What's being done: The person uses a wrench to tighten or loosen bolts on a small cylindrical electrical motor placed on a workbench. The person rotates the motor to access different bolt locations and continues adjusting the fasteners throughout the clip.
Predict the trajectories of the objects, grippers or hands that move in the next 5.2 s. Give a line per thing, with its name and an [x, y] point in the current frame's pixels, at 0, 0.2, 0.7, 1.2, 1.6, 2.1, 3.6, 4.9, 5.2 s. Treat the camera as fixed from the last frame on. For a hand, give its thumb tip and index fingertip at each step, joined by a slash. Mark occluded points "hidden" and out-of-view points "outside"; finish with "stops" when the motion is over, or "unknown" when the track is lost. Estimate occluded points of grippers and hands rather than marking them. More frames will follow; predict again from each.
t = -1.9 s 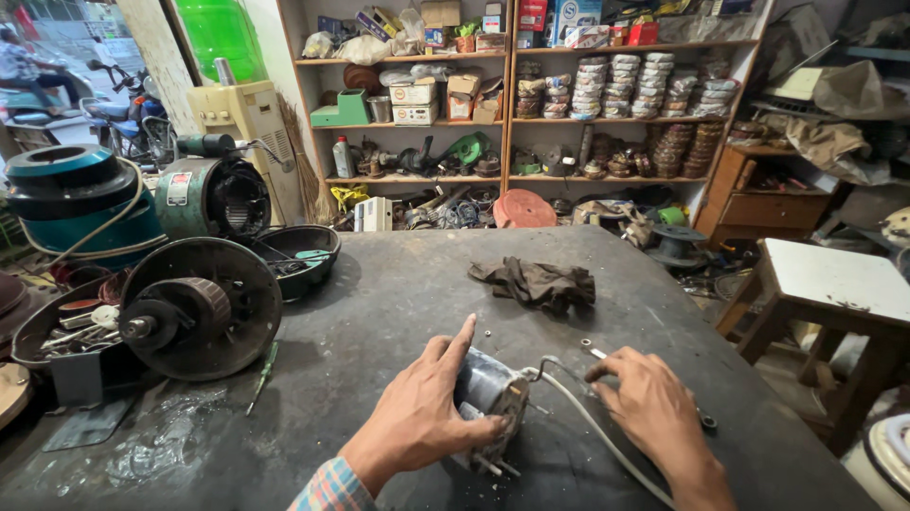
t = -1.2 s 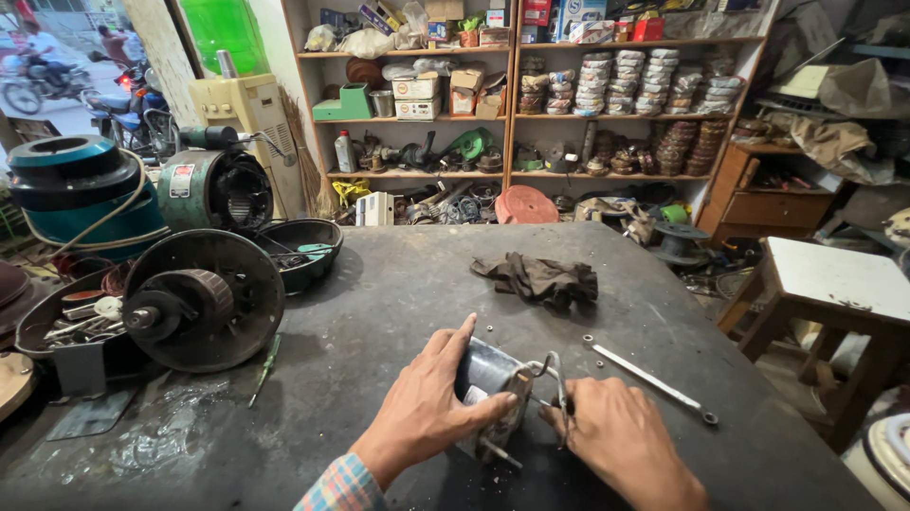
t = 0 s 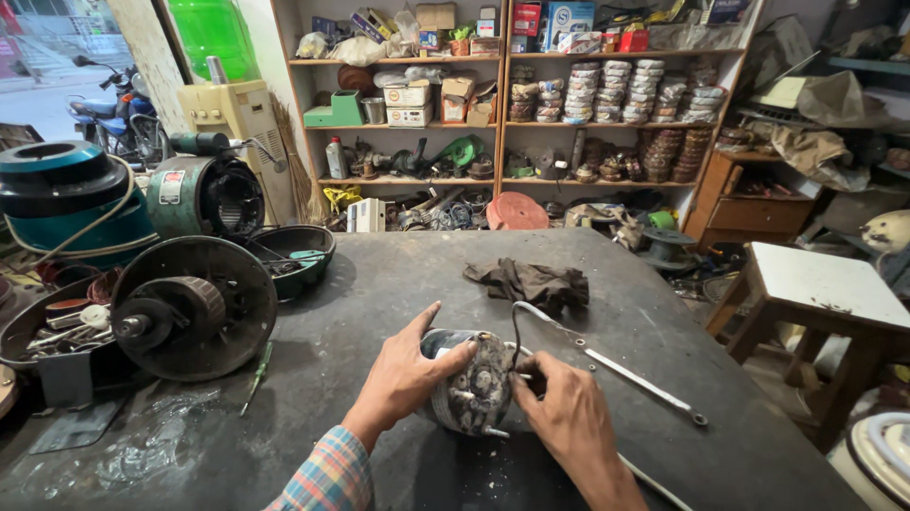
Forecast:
small cylindrical electric motor with cord: [466, 382] [466, 382] [465, 382] [475, 384] [485, 391] [480, 386] [471, 403] stops
silver offset ring wrench: [640, 382] [640, 382] [640, 382] [640, 382] [640, 382] [640, 379] [569, 363] [531, 338] [526, 341]
left hand: [469, 350]/[432, 305] [469, 349]/[431, 306] [469, 353]/[430, 309] [491, 361]/[439, 306] [517, 401]/[444, 311] [505, 435]/[405, 346] [501, 439]/[401, 352] [507, 437]/[403, 355] [516, 430]/[407, 350]
right hand: [513, 375]/[526, 373] [513, 378]/[524, 366] [514, 379]/[521, 366] [543, 391]/[542, 374] [599, 384]/[597, 369] [660, 399]/[660, 374] [613, 318]/[603, 295] [567, 285]/[547, 293] [550, 276]/[533, 271]

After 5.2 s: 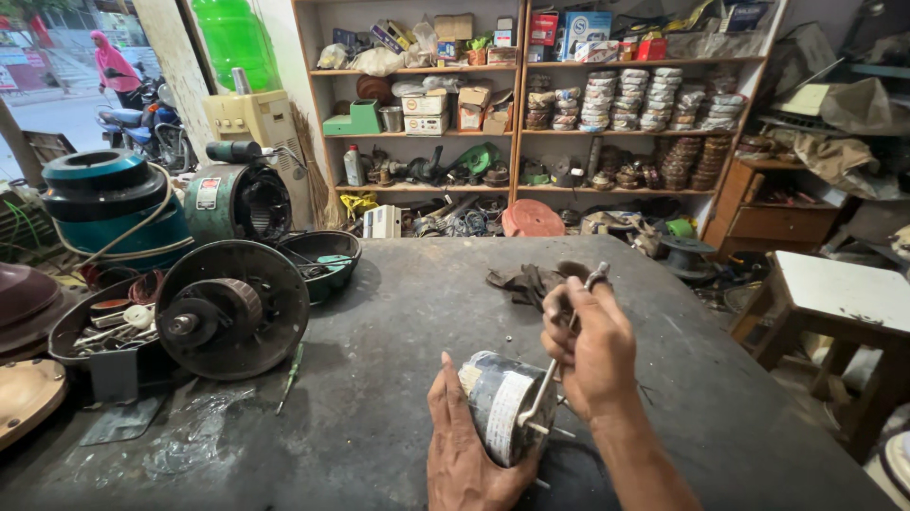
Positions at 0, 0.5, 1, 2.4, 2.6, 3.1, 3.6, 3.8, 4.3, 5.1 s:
small cylindrical electric motor with cord: [503, 405] [514, 404] [515, 388] [518, 385] [518, 385] [520, 388] [518, 390] [526, 388] stops
silver offset ring wrench: [563, 343] [515, 467] [561, 447] [590, 397] [596, 326] [573, 344] [510, 438] [538, 433] [516, 469] [601, 340]
left hand: [542, 435]/[434, 353] [542, 435]/[442, 355] [545, 417]/[453, 351] [543, 412]/[463, 351] [551, 411]/[465, 351] [550, 413]/[463, 349] [550, 416]/[467, 360] [513, 403]/[474, 349] [524, 408]/[475, 347] [553, 408]/[474, 343]
right hand: [577, 282]/[561, 276] outside [537, 443]/[537, 440] [587, 368]/[560, 390] [630, 262]/[610, 270] [605, 283]/[596, 287] [466, 419]/[451, 371] [492, 504]/[489, 475] [520, 470]/[512, 448] [612, 325]/[595, 337]

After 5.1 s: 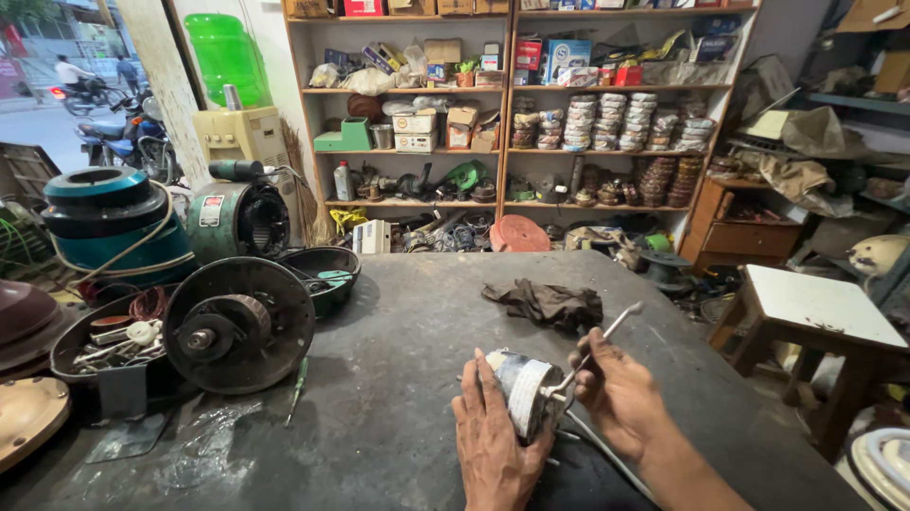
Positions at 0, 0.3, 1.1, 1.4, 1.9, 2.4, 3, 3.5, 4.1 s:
small cylindrical electric motor with cord: [523, 395] [523, 395] [531, 393] [532, 393] [537, 385] [532, 379] [533, 376] [530, 386] [526, 392]
silver offset ring wrench: [593, 351] [580, 358] [539, 467] [556, 462] [603, 335] [587, 321] [621, 353] [619, 350] [595, 362]
left hand: [549, 416]/[472, 355] [548, 419]/[472, 358] [526, 426]/[478, 355] [539, 430]/[480, 351] [557, 410]/[492, 331] [557, 408]/[501, 319] [550, 395]/[502, 322] [549, 418]/[503, 333] [543, 437]/[501, 336]
right hand: [602, 336]/[586, 348] [587, 345]/[574, 352] [539, 474]/[539, 460] [547, 465]/[544, 454] [605, 324]/[591, 329] [583, 310]/[578, 309] [596, 356]/[585, 354] [638, 327]/[621, 330] [610, 342]/[597, 344]

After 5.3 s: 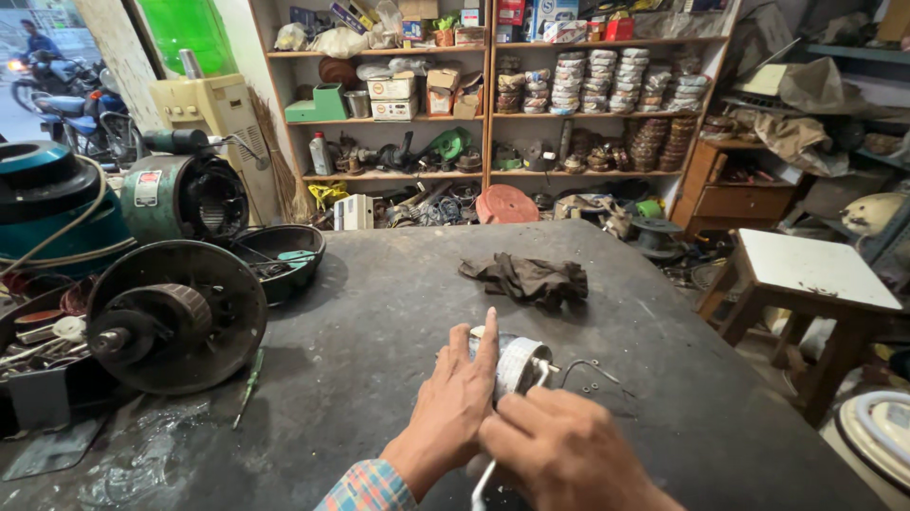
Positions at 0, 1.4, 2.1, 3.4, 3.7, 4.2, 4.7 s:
small cylindrical electric motor with cord: [512, 369] [513, 369] [507, 368] [496, 355] [521, 371] [519, 364] [502, 358]
silver offset ring wrench: [509, 437] [495, 429] [511, 434] [552, 347] [579, 286] [541, 423] [567, 372]
left hand: [505, 408]/[484, 312] [501, 391]/[490, 302] [516, 415]/[487, 307] [488, 358]/[459, 289] [514, 392]/[497, 295] [521, 395]/[497, 298] [495, 369]/[470, 292]
right hand: [485, 457]/[507, 441] [485, 475]/[470, 453] [516, 491]/[501, 454] [598, 375]/[597, 357] [606, 242]/[601, 232] [541, 508]/[532, 498] [616, 430]/[612, 410]

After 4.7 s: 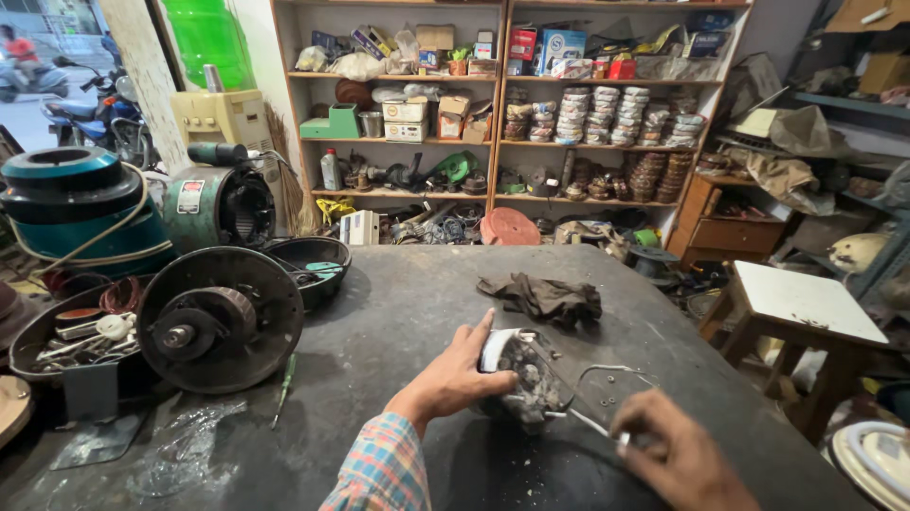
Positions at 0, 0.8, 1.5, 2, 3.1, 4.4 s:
small cylindrical electric motor with cord: [518, 373] [532, 380] [539, 384] [539, 380] [543, 379] [533, 379]
silver offset ring wrench: [576, 390] [554, 435] [590, 304] [542, 420] [566, 428] [546, 426]
left hand: [513, 383]/[487, 308] [529, 410]/[511, 316] [531, 409]/[516, 316] [539, 410]/[517, 313] [553, 399]/[512, 313] [540, 398]/[508, 315]
right hand: [623, 449]/[620, 429] outside [622, 255]/[616, 234] outside/[515, 509] [561, 505]/[554, 500] [550, 445]/[541, 422]

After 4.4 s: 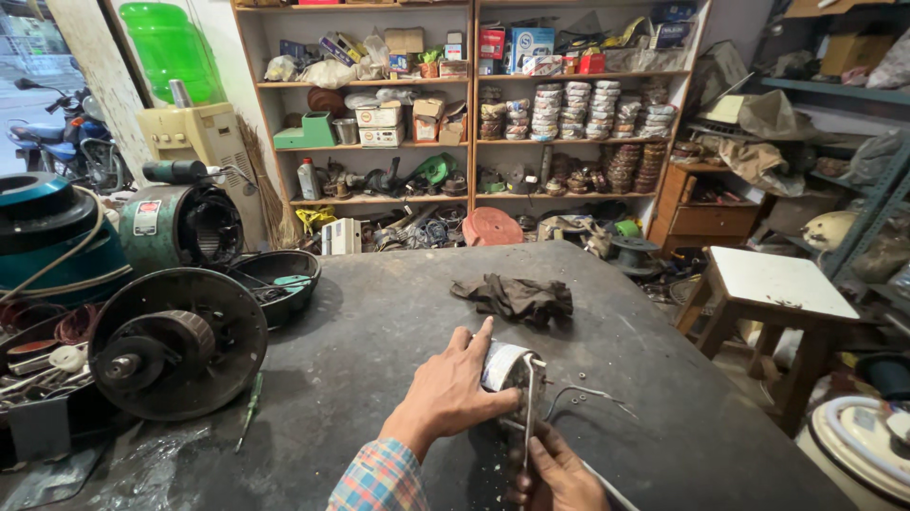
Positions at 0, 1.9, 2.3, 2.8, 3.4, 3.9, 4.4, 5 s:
small cylindrical electric motor with cord: [509, 380] [507, 391] [499, 386] [505, 407] [497, 384] stops
silver offset ring wrench: [529, 426] [545, 435] [582, 378] [481, 376] [579, 393] [508, 313] [559, 431] [544, 414]
left hand: [516, 400]/[482, 317] [500, 415]/[490, 321] [488, 401]/[476, 321] [495, 398]/[513, 340] [490, 398]/[477, 321] [494, 404]/[483, 324] [500, 405]/[487, 320] [504, 389]/[476, 316]
right hand: [534, 444]/[524, 422] outside [628, 404]/[627, 383] [479, 374]/[457, 364] [637, 445]/[631, 429] [508, 284]/[494, 261] outside [558, 464]/[567, 416]

